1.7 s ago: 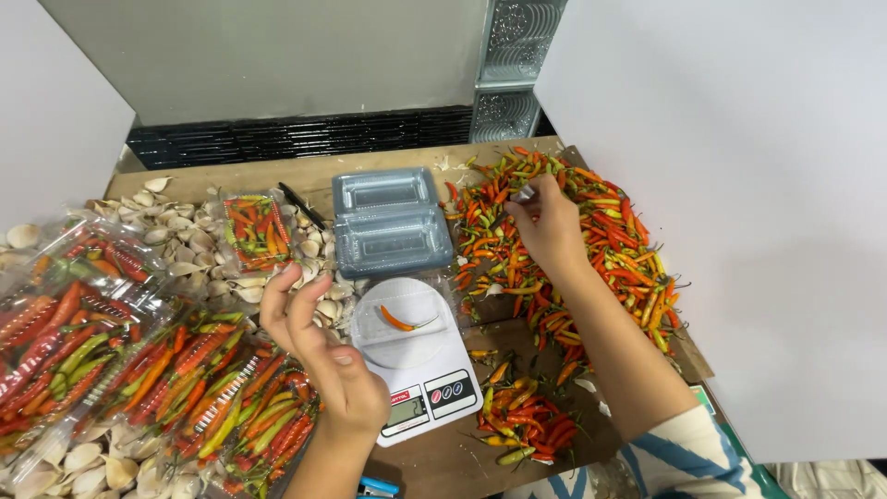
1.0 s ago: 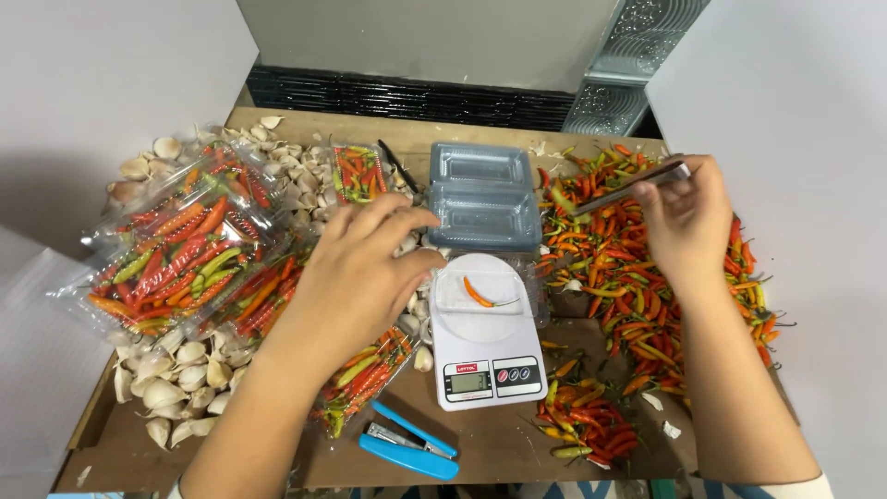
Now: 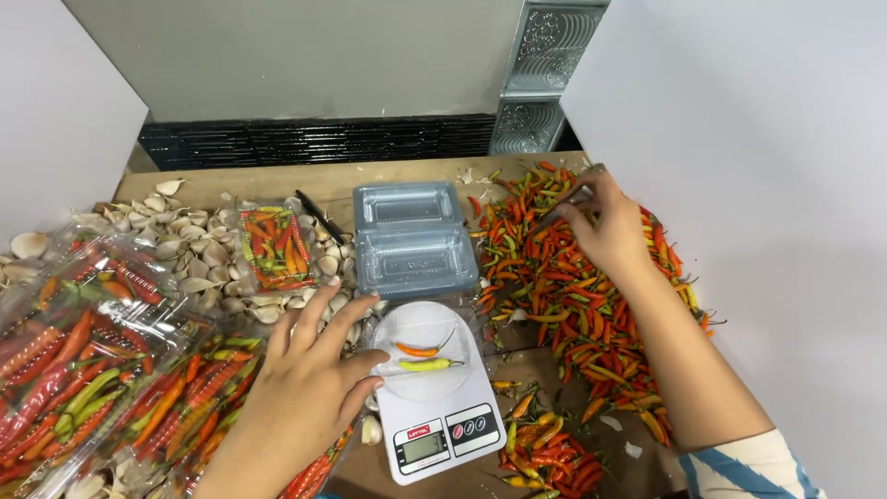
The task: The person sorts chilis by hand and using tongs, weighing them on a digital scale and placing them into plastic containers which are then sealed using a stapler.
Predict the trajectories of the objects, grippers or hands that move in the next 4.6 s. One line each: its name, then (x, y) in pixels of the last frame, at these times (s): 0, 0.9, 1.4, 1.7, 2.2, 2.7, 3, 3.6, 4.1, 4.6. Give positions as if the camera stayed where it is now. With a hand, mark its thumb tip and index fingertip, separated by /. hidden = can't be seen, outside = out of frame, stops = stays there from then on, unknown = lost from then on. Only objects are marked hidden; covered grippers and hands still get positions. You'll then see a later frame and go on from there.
metal tongs: (560, 208) (483, 247) (498, 234) (530, 222) (515, 239) (477, 257) (498, 203) (530, 185) (484, 236) (498, 177)
curved yellow-green chili: hidden (467, 301) (428, 338) stops
left hand: (376, 381)/(375, 364) (381, 381)/(377, 361) (376, 378)/(364, 367) (377, 379)/(363, 358) (377, 376)/(363, 357) (379, 375)/(363, 357) (380, 374)/(364, 356) (381, 374)/(367, 354) stops
right hand: (566, 210)/(579, 183) (487, 247)/(490, 211) (503, 242)/(511, 207) (532, 236)/(532, 209) (519, 252)/(512, 233) (484, 261)/(490, 234) (503, 208)/(503, 184) (538, 177)/(542, 156) (491, 232)/(498, 203) (500, 173)/(520, 161)

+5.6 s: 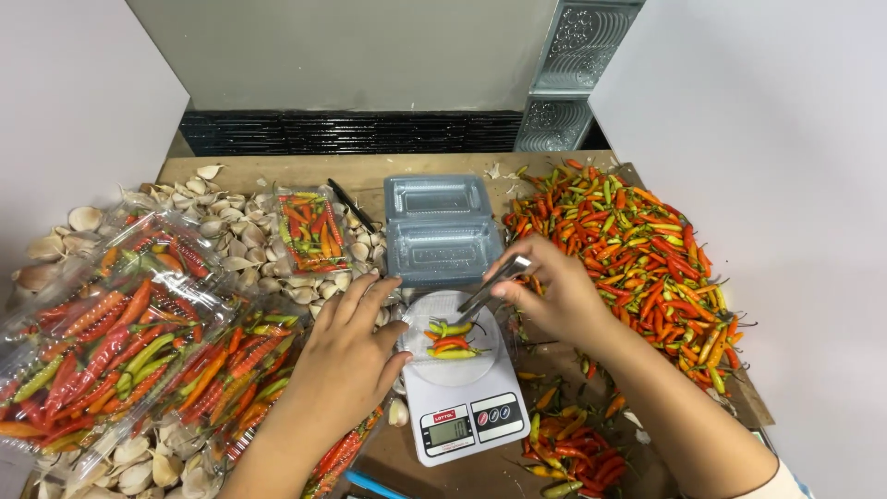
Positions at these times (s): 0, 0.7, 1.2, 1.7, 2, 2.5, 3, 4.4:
metal tongs: (489, 288) (536, 176) (578, 220) (584, 253) (608, 255) (541, 285) (503, 313) (716, 207)
plump orange chili: hidden hidden (534, 246) (535, 274) (567, 266) (487, 308) (443, 318) (443, 318)
right hand: (495, 292)/(499, 271) (531, 183)/(549, 171) (591, 210)/(597, 199) (599, 248)/(608, 233) (639, 249)/(635, 251) (557, 280)/(570, 263) (498, 324)/(509, 300) (712, 209)/(720, 194)

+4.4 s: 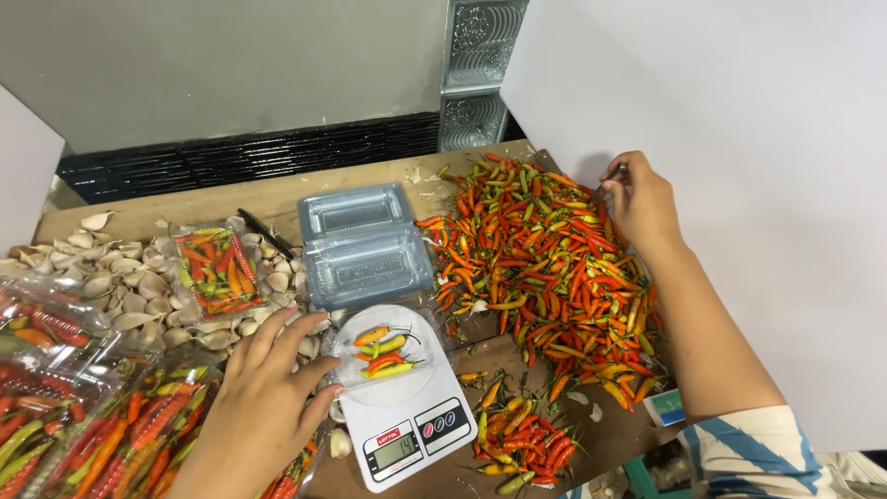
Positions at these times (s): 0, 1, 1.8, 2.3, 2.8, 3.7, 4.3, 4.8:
metal tongs: (611, 180) (563, 175) (553, 154) (554, 245) (425, 304) (498, 289) (428, 318) (523, 290)
light green chili: hidden hidden (514, 285) (514, 285) (396, 348) (359, 354) stops
right hand: (608, 183)/(612, 167) (576, 173)/(591, 154) (566, 150)/(574, 141) (563, 238)/(565, 226) (435, 292)/(434, 273) (498, 290)/(505, 273) (426, 341)/(425, 307) (520, 304)/(514, 284)

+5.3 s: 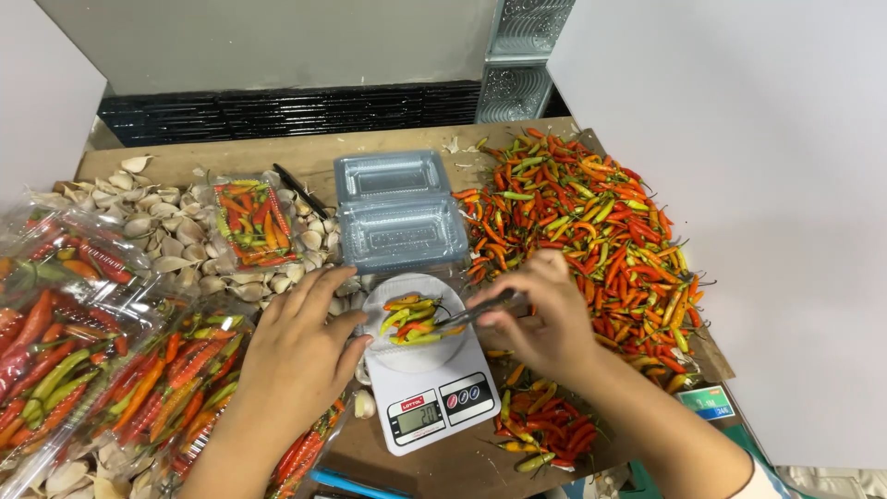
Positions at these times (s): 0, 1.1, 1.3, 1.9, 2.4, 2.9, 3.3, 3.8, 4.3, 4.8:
metal tongs: (475, 310) (519, 239) (539, 220) (493, 225) (517, 226) (496, 265) (504, 237) (494, 239) (473, 299) (514, 222)
right hand: (474, 317)/(479, 302) (523, 236)/(535, 215) (550, 221)/(562, 200) (502, 233)/(507, 204) (521, 227)/(526, 205) (506, 282)/(504, 261) (507, 249)/(502, 235) (496, 249)/(495, 236) (488, 313)/(477, 302) (515, 234)/(511, 216)

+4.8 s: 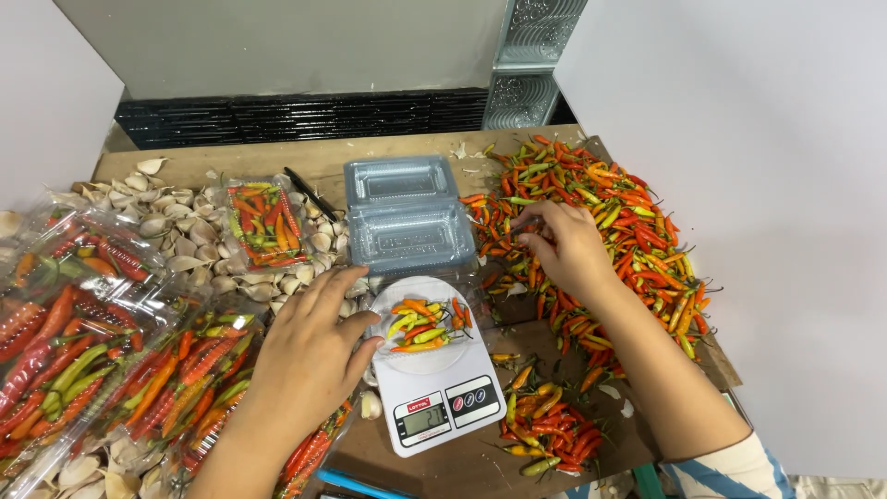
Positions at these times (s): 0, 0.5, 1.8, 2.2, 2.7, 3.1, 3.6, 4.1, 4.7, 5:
metal tongs: (524, 229) (514, 221) (602, 295) (593, 349) (604, 392) (651, 430) (607, 406) (610, 402) (552, 313) (570, 305)
tapered orange chili: hidden hidden hidden hidden (552, 415) (575, 419) hidden hidden hidden hidden
left hand: (378, 342)/(370, 321) (377, 344)/(369, 322) (374, 451)/(381, 421) (416, 489)/(415, 463) outside/(448, 495) outside/(455, 479) outside/(451, 472) outside/(438, 488) (375, 449)/(355, 405) (383, 450)/(380, 412)
right hand: (525, 241)/(521, 223) (516, 232)/(515, 218) (620, 281)/(627, 274) (608, 337)/(611, 324) (608, 401)/(607, 385) (655, 442)/(679, 447) (604, 418)/(610, 396) (613, 400)/(616, 390) (577, 306)/(577, 296) (589, 313)/(605, 301)

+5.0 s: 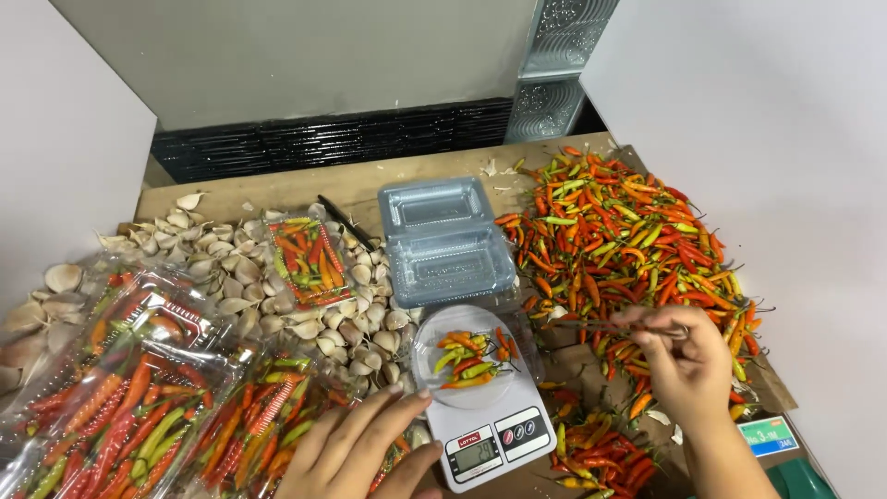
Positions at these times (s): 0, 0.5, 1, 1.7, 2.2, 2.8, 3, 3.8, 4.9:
metal tongs: (617, 327) (621, 383) (599, 321) (593, 257) (497, 339) (588, 240) (578, 245) (494, 314) (489, 331)
left hand: (443, 487)/(435, 446) (435, 406)/(430, 375) (418, 378)/(409, 368) (430, 393)/(418, 385) stops
right hand: (637, 335)/(655, 323) (661, 412)/(698, 427) (607, 326)/(620, 312) (598, 252)/(612, 238) (492, 349)/(500, 332) (583, 250)/(588, 234) (575, 249)/(582, 237) (490, 324)/(496, 300) (492, 338)/(496, 320)

